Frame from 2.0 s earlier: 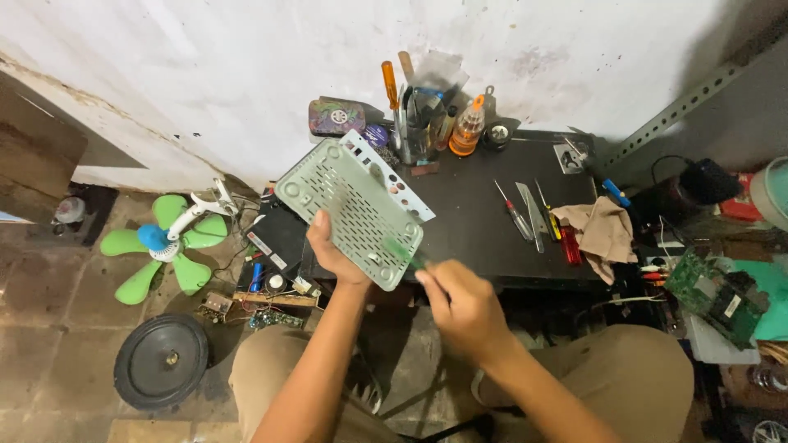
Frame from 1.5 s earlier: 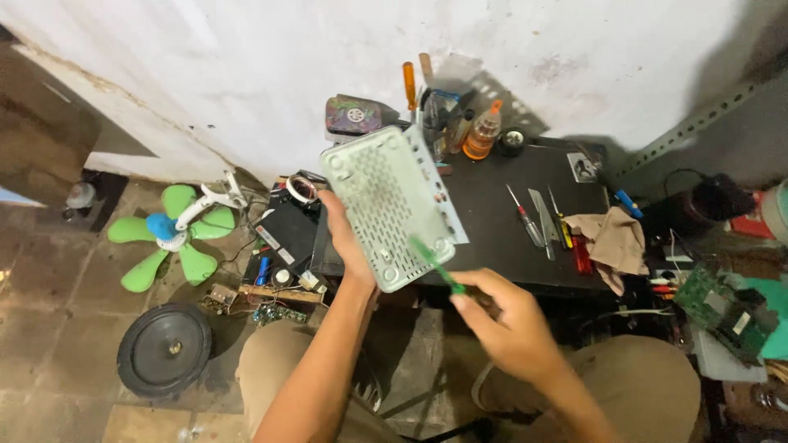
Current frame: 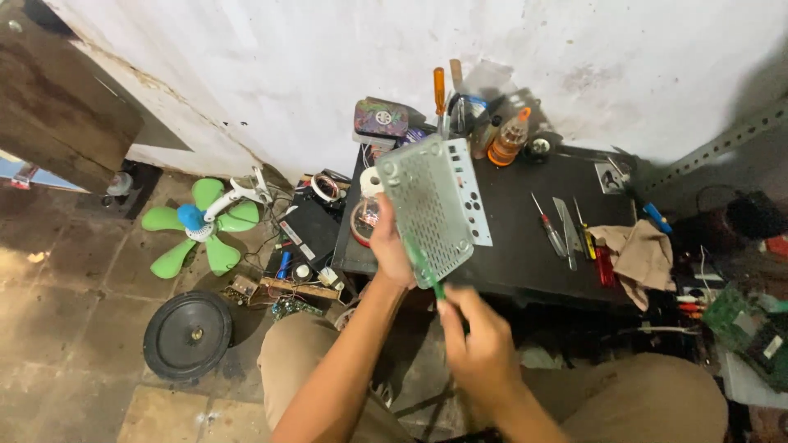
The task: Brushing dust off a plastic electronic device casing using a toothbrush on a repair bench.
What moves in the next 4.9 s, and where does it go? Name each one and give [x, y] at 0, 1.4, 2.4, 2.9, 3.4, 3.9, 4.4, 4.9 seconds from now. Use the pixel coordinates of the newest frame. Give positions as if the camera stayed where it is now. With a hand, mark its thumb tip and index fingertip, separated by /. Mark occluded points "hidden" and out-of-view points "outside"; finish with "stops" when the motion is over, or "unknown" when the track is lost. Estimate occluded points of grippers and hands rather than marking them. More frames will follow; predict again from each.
grey perforated device casing: [427, 209] [415, 205] [419, 206] [419, 208] [420, 210] [427, 218] [417, 207] [456, 272]
green toothbrush: [435, 283] [437, 294] [445, 282] [457, 284] [465, 284] [482, 271] [480, 284] [535, 190]
left hand: [380, 203]/[419, 191] [364, 201]/[399, 168] [370, 198]/[402, 170] [380, 203]/[402, 178] [371, 199]/[398, 173] [390, 199]/[420, 176] [383, 196]/[387, 182] [451, 206]/[489, 232]
right hand: [445, 307]/[442, 293] [446, 321]/[450, 303] [457, 310]/[457, 292] [463, 313]/[464, 306] [466, 305]/[467, 298] [488, 293]/[492, 290] [492, 308]/[496, 308] [516, 213]/[519, 201]

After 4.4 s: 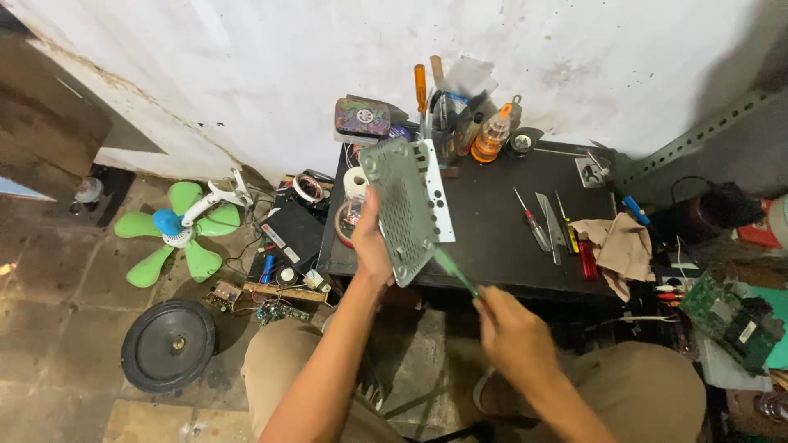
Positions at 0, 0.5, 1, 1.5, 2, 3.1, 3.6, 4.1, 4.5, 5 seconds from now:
grey perforated device casing: [403, 209] [444, 275] [455, 192] [422, 192] [410, 192] [423, 191] [408, 188] [403, 183] [399, 183] [396, 178]
green toothbrush: [468, 284] [519, 190] [530, 239] [465, 265] [440, 290] [429, 275] [448, 290] [451, 281] [430, 293] [443, 279]
left hand: [368, 199]/[372, 185] [437, 208]/[475, 233] [359, 189]/[427, 216] [391, 179]/[396, 168] [381, 181]/[385, 175] [395, 171]/[380, 170] [379, 180]/[360, 182] [372, 177]/[361, 172] [366, 179]/[354, 170] [359, 177]/[349, 171]
right hand: [480, 308]/[484, 308] [502, 214]/[505, 201] [503, 238]/[504, 240] [465, 285]/[459, 276] [448, 309]/[446, 299] [443, 293]/[429, 294] [461, 308]/[464, 313] [461, 301]/[462, 311] [442, 311]/[441, 322] [453, 295]/[465, 323]

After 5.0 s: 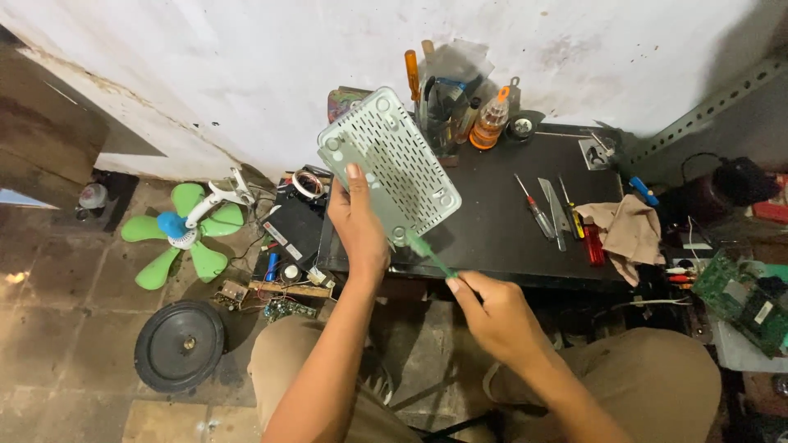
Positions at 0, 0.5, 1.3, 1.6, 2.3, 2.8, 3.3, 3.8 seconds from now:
grey perforated device casing: [389, 166] [394, 169] [400, 172] [403, 175] [412, 185] stops
green toothbrush: [443, 267] [444, 271] [442, 289] [454, 252] [452, 260] [459, 259] [463, 264] [456, 275]
left hand: [349, 167]/[342, 160] [353, 165]/[343, 160] [364, 166]/[374, 158] [366, 166]/[370, 165] [376, 165]/[379, 165] [377, 166]/[372, 167] [376, 161]/[387, 164] [382, 164]/[360, 168]
right hand: [454, 283]/[467, 311] [460, 286]/[453, 301] [456, 308]/[461, 330] [457, 268]/[456, 267] [457, 278]/[463, 269] [464, 276]/[476, 283] [471, 281]/[473, 283] [457, 291]/[463, 288]

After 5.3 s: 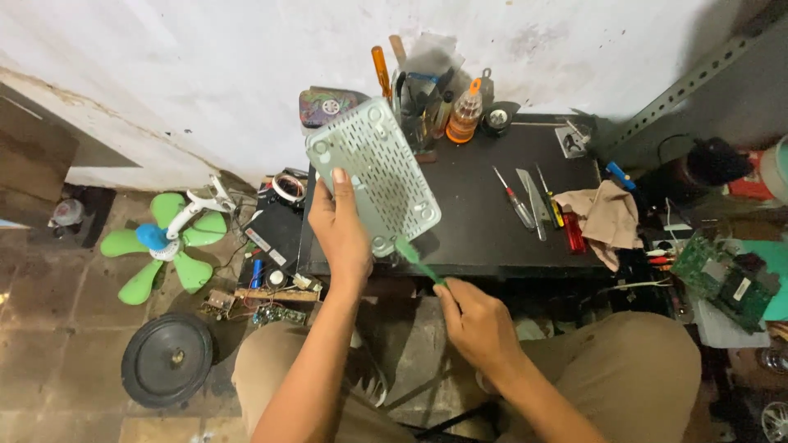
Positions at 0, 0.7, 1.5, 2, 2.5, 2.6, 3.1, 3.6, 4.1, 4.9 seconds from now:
green toothbrush: [432, 274] [448, 258] [439, 273] [446, 267] [459, 261] [458, 272] [459, 255] [465, 251] [473, 247] [430, 283]
left hand: [337, 175]/[315, 179] [341, 176]/[342, 161] [343, 175]/[348, 161] [350, 180]/[366, 188] [350, 179]/[364, 171] [352, 179]/[364, 170] [337, 174]/[355, 169] [339, 172]/[341, 169] [345, 165]/[353, 168] [332, 171]/[344, 165]
right hand: [440, 293]/[442, 289] [457, 278]/[457, 276] [447, 291]/[444, 283] [455, 288]/[471, 308] [473, 283]/[482, 295] [469, 293]/[473, 297] [468, 277]/[472, 288] [469, 273]/[476, 267] [484, 266]/[491, 258] [442, 299]/[429, 308]

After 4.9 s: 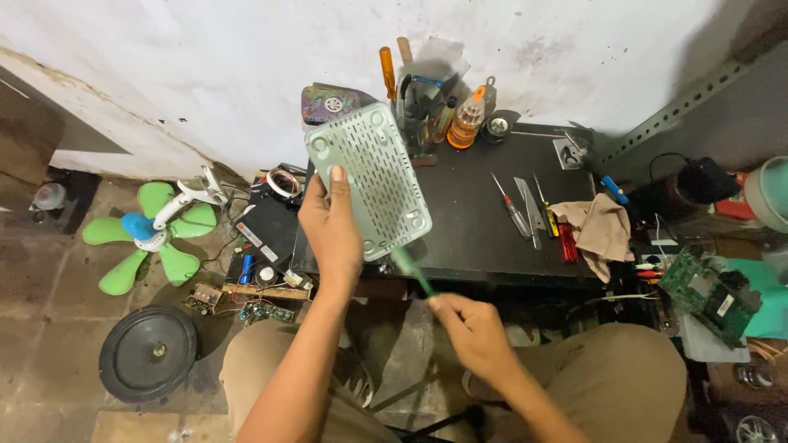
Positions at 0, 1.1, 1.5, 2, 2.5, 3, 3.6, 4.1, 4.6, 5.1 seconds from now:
grey perforated device casing: [368, 181] [396, 195] [379, 188] [366, 182] [401, 198] [405, 190] [465, 207] [436, 214] [430, 213] [404, 216]
green toothbrush: [425, 285] [453, 203] [450, 266] [436, 257] [436, 191] [508, 246] [500, 213] [521, 222] [487, 251] [467, 244]
left hand: [334, 169]/[345, 163] [370, 163]/[357, 164] [354, 175]/[337, 179] [340, 157]/[329, 163] [381, 166]/[368, 166] [350, 164]/[356, 177] [458, 249]/[429, 180] [397, 206]/[400, 208] [391, 202]/[421, 202] [400, 203]/[409, 185]
right hand: [436, 302]/[422, 310] [461, 222]/[461, 216] [456, 286]/[450, 283] [437, 280]/[434, 281] [444, 210]/[451, 222] [500, 266]/[498, 272] [479, 223]/[476, 228] [504, 224]/[490, 239] [461, 250]/[463, 251] [478, 255]/[457, 268]

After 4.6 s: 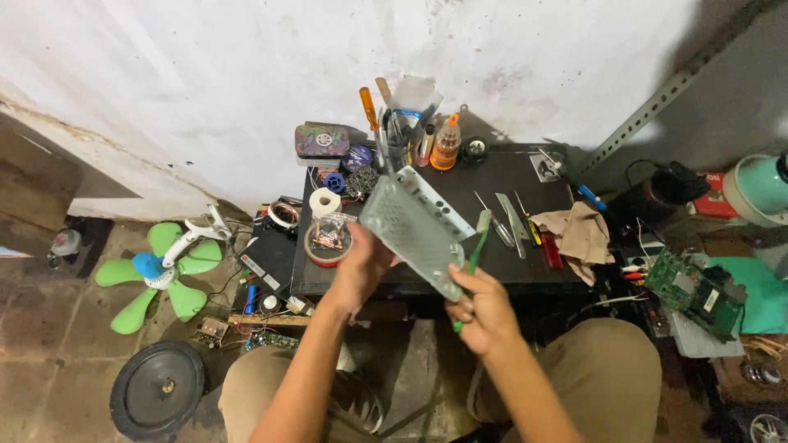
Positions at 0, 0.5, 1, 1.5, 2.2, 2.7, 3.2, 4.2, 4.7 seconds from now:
grey perforated device casing: [416, 231] [391, 235] [402, 241] [398, 242] [405, 250] [405, 263] [394, 255] [388, 263] [391, 263]
green toothbrush: [473, 265] [454, 259] [458, 215] [443, 271] [436, 311] [429, 287] [421, 271] [447, 254] [431, 268]
left hand: [376, 222]/[407, 222] [386, 222]/[395, 207] [415, 238]/[424, 225] [406, 231]/[412, 221] [392, 217]/[406, 221] [398, 227]/[412, 232] [402, 256]/[413, 252] [367, 281]/[394, 283] [354, 277]/[389, 284]
right hand: [448, 265]/[450, 266] [464, 268]/[446, 282] [472, 230]/[485, 233] [460, 282]/[469, 276] [451, 320]/[441, 312] [443, 299]/[451, 292] [436, 286]/[450, 293] [455, 267]/[472, 281] [438, 283]/[461, 293]

